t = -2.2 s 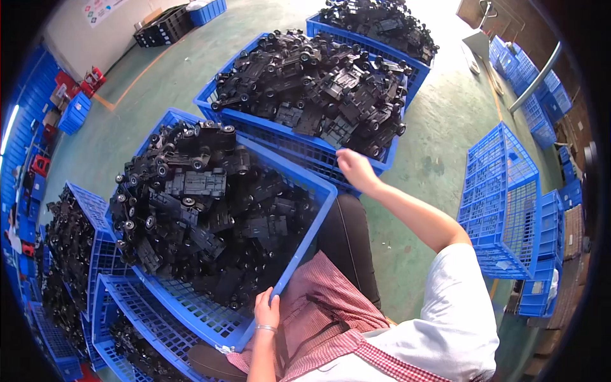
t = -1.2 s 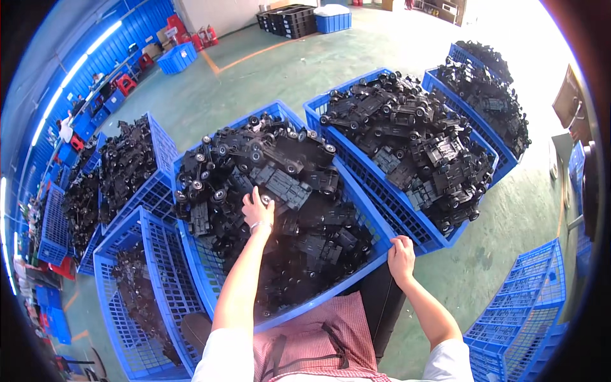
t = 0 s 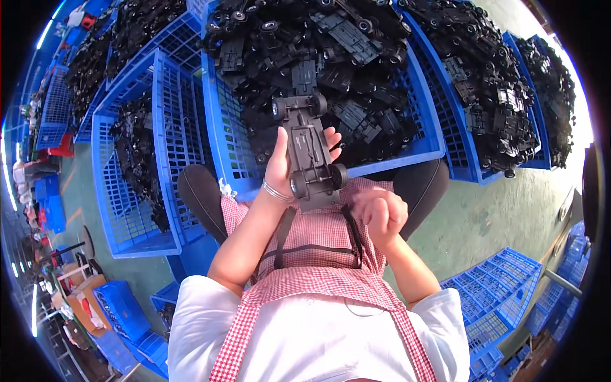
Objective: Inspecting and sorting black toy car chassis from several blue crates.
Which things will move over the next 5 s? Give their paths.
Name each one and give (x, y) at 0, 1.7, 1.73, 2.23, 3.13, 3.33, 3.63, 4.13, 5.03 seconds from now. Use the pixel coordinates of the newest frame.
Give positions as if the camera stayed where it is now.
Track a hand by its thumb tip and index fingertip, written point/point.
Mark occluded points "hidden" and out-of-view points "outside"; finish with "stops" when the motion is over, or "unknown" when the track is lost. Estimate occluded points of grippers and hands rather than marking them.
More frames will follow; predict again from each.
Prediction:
blue crate heaped with chassis: (477, 91) (460, 83) (460, 82) (458, 78) (444, 82) (455, 84) (456, 86) (454, 77) (456, 79)
left hand: (278, 126)/(323, 121) (328, 187)/(325, 168) (328, 186)/(325, 167) (322, 184)/(319, 169) (324, 185)/(320, 170) stops
right hand: (368, 199)/(359, 196) (463, 170)/(477, 165) (463, 170)/(477, 164) (460, 141)/(463, 141) (455, 138)/(455, 138) (463, 140)/(464, 139) (458, 143)/(459, 142) (451, 140)/(458, 139) (457, 104)/(455, 91)

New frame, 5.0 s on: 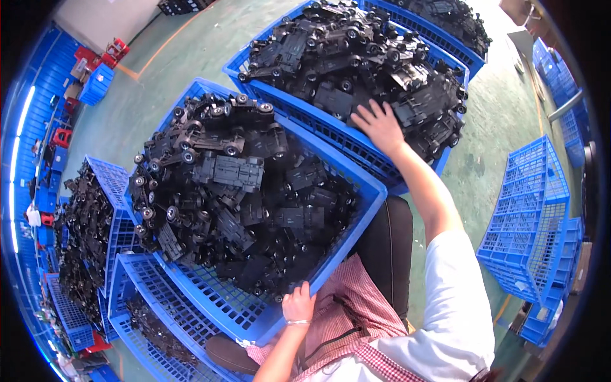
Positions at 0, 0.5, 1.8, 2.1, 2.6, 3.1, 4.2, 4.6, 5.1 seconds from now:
black toy car chassis: hidden hidden (456, 95) (454, 97) (450, 87) (447, 81) (446, 85) (442, 83) (439, 83)
left hand: (315, 295)/(306, 285) (312, 295)/(303, 284) (307, 290)/(300, 283) (307, 293)/(301, 285) (308, 292)/(302, 287) (305, 294)/(298, 287) stops
right hand: (366, 126)/(354, 115) (392, 148)/(394, 126) (412, 135)/(417, 111) (459, 105)/(473, 99) (447, 103)/(452, 109) (454, 83)/(456, 90) (454, 95)/(468, 100) (442, 95)/(452, 90) (439, 107)/(448, 102)

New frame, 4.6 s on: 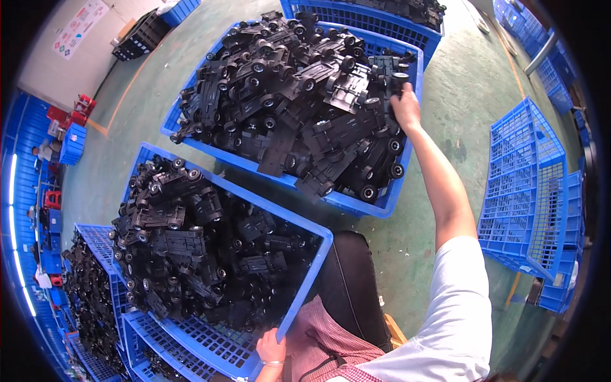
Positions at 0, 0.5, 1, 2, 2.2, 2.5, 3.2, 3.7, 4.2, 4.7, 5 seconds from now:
blue crate heaped with chassis: (296, 115) (296, 115) (291, 122) (290, 112) (292, 104) (293, 111) (292, 114) (284, 122) stops
black toy car chassis: (327, 172) (327, 172) (327, 172) (327, 172) (327, 172) (327, 172) (327, 172) (327, 172) (327, 172) (367, 93) hidden
left hand: (283, 336)/(276, 330) (283, 335)/(277, 331) (283, 337)/(275, 329) (295, 327)/(286, 320) (296, 321)/(287, 316) (294, 327)/(286, 320) (284, 332)/(280, 321) (282, 338)/(278, 326) (286, 331)/(281, 319) stops
right hand: (392, 93)/(404, 84) (394, 106)/(404, 97) (407, 154)/(405, 153) (400, 163)/(404, 153) (392, 167)/(398, 157) (395, 161)/(400, 155) (414, 150)/(420, 142) (404, 155)/(413, 150) (385, 183)/(397, 164) (380, 72)/(382, 66) (415, 94)/(409, 89)

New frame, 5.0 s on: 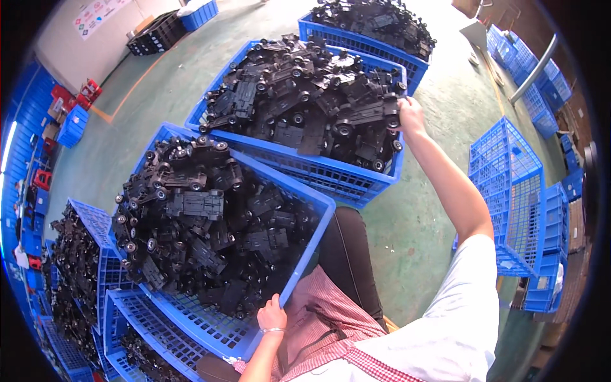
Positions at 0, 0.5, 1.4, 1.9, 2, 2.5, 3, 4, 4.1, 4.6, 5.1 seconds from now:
black toy car chassis: (196, 204) (196, 204) (196, 204) (211, 222) (213, 241) (222, 337) (251, 340) (255, 330) stops
left hand: (279, 307)/(276, 296) (281, 307)/(277, 296) (284, 303)/(278, 292) (300, 294)/(284, 284) (257, 296)/(257, 284) (227, 329)/(218, 315) (242, 335)/(245, 315) (253, 333)/(250, 326) (257, 332)/(253, 325) (250, 331)/(247, 325) (252, 332)/(249, 326)
right hand: (399, 99)/(395, 97) (376, 78)/(376, 74) (247, 209)/(247, 179) (232, 234)/(237, 218) (237, 256)/(240, 242) (258, 345)/(252, 339) (271, 352)/(271, 359) (270, 315)/(256, 308) (260, 311)/(245, 305) (291, 325)/(279, 321) (280, 323)/(265, 315)

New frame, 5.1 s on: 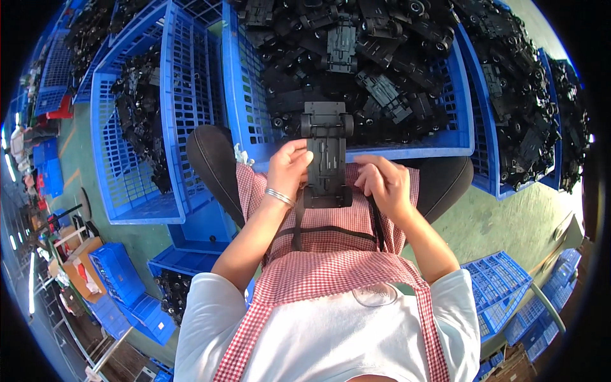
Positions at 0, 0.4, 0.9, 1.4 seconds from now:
black toy car chassis: (326, 155) (343, 161) (539, 110) hidden
left hand: (310, 152)/(311, 143) (322, 156)/(323, 148) (314, 139)/(319, 137) (341, 75)/(330, 73)
right hand: (361, 176)/(359, 154) (350, 182)/(345, 172) (538, 115)/(534, 111) (463, 152)/(470, 144)

